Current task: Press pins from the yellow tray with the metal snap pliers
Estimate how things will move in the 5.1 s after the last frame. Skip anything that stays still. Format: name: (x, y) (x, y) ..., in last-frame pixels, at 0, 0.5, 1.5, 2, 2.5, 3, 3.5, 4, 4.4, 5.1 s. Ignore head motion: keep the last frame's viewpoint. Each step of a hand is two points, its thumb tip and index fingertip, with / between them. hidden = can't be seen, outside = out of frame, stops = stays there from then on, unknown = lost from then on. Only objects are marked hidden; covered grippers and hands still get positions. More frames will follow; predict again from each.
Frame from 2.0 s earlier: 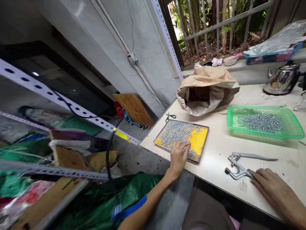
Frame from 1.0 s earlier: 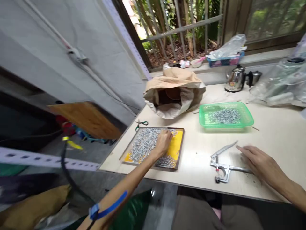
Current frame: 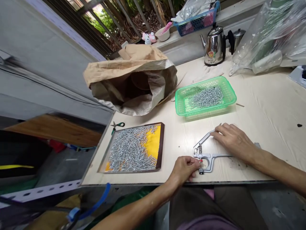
metal snap pliers: (208, 155) (209, 155) (209, 160) (209, 161) (209, 160) (208, 160) (216, 153) (218, 147) (206, 149) (193, 156)
small silver pin: (201, 163) (201, 164) (201, 169) (203, 172) (202, 172) (203, 173) hidden hidden hidden hidden
left hand: (205, 162)/(200, 167) (205, 162)/(201, 168) (207, 171)/(200, 174) (209, 172)/(202, 178) (208, 171)/(202, 178) (209, 170)/(201, 178) (217, 162)/(216, 140) (216, 147)/(215, 144) (231, 166)/(231, 154) (154, 148)/(160, 147)
right hand: (219, 134)/(213, 134) (223, 157)/(220, 162) (225, 158)/(222, 165) (220, 163)/(210, 137) (223, 163)/(205, 133) (223, 161)/(213, 141) (222, 160)/(216, 142) (222, 145)/(221, 145) (222, 127)/(222, 131) (193, 138)/(182, 139)

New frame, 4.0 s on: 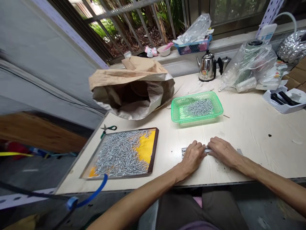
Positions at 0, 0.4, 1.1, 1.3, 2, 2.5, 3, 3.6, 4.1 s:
metal snap pliers: (206, 151) (196, 153) (185, 157) (185, 157) (190, 155) (192, 160) (193, 164) (193, 167) (198, 170)
small silver pin: hidden hidden hidden hidden (166, 158) (184, 162) (184, 172) (185, 174) hidden
left hand: (205, 152)/(204, 149) (217, 169)/(217, 158) (147, 152)/(153, 151) (148, 151)/(152, 152) (165, 158)/(165, 159) (186, 161)/(183, 167) (189, 173)/(181, 175) (192, 175)/(182, 179) (200, 175)/(200, 157)
right hand: (210, 150)/(209, 150) (210, 134)/(211, 137) (185, 142)/(176, 142) (194, 113)/(189, 98) (203, 154)/(203, 161) (207, 158)/(204, 166) (201, 167)/(199, 159) (205, 166)/(195, 147) (206, 167)/(196, 151)

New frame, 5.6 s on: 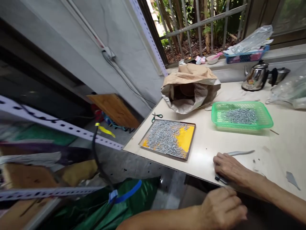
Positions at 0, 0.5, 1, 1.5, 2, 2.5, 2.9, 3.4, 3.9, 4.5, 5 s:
metal snap pliers: (230, 165) (230, 165) (230, 165) (236, 170) (238, 171) (237, 170) (237, 171) (237, 170) (234, 171) (231, 172) (231, 173)
small silver pin: hidden hidden (187, 130) (218, 173) (218, 176) (218, 175) (219, 175) (218, 176) (218, 176) (217, 177) hidden
left hand: (241, 212)/(241, 206) (184, 129)/(185, 130) (187, 132)/(188, 133) (217, 172)/(216, 173) (222, 175)/(213, 177) (221, 176)/(214, 177) (220, 176)/(214, 177) (220, 178)/(216, 179) (221, 177)/(216, 180) (220, 177)/(216, 180) (220, 173)/(218, 174)
right hand: (215, 169)/(219, 174) (240, 115)/(235, 110) (240, 178)/(234, 170) (246, 178)/(243, 184) (247, 178)/(245, 187) (246, 178)/(245, 187) (249, 178)/(245, 187) (247, 179)/(245, 188) (241, 185)/(238, 157) (241, 180)/(239, 159) (244, 182)/(243, 166)

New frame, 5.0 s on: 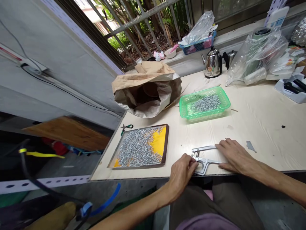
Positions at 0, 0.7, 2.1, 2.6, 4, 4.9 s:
metal snap pliers: (205, 160) (215, 148) (201, 151) (201, 151) (203, 153) (203, 157)
left hand: (197, 163)/(196, 165) (218, 148)/(213, 150) (174, 138)/(176, 139) (159, 132)/(158, 134) (196, 160)/(193, 163) (199, 166)/(193, 169)
right hand: (219, 163)/(216, 149) (215, 146)/(218, 151) (192, 97)/(191, 96) (210, 156)/(203, 151) (214, 157)/(213, 161) (211, 159)/(204, 140)

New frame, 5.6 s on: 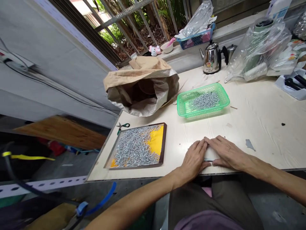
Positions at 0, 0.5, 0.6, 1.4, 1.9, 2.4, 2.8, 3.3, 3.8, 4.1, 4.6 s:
metal snap pliers: (209, 158) (213, 149) (213, 149) (193, 159) (193, 159) (193, 159) (198, 155) (201, 158) (203, 159) (203, 158) (206, 158)
small silver pin: hidden hidden hidden hidden hidden (151, 136) (193, 160) (193, 166) (194, 167) (194, 167) hidden
left hand: (209, 164)/(209, 145) (215, 152)/(212, 153) (215, 152)/(212, 151) (226, 209)/(222, 195) (149, 138)/(148, 139) (149, 138)/(153, 139) (193, 159)/(192, 161) (200, 167)/(190, 171) (201, 166)/(191, 172) (201, 166)/(191, 172) (206, 164)/(203, 151)
right hand: (213, 160)/(203, 140) (217, 149)/(219, 156) (217, 149)/(219, 154) (191, 160)/(194, 163) (192, 104)/(190, 99) (211, 157)/(208, 156) (215, 157)/(216, 163) (216, 162)/(213, 166) (214, 162)/(204, 138) (213, 160)/(203, 140) (215, 161)/(204, 142)

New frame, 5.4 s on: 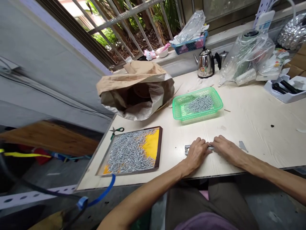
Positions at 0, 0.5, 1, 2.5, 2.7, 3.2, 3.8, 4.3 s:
metal snap pliers: (209, 148) (198, 153) (193, 150) (198, 156) (196, 157) (196, 162) (203, 164) (208, 156)
small silver pin: hidden hidden hidden (188, 162) (187, 166) (187, 170) hidden hidden
left hand: (213, 150)/(208, 147) (223, 167)/(219, 154) (159, 151)/(162, 151) (188, 161)/(186, 166) (190, 166)/(185, 169) (193, 169)/(186, 175) (207, 170)/(204, 151) (209, 158)/(206, 156)
right hand: (215, 147)/(211, 148) (206, 134)/(207, 137) (181, 153)/(183, 158) (210, 157)/(210, 163) (212, 161)/(210, 167) (207, 164)/(199, 143) (208, 164)/(199, 147) (214, 154)/(213, 156)

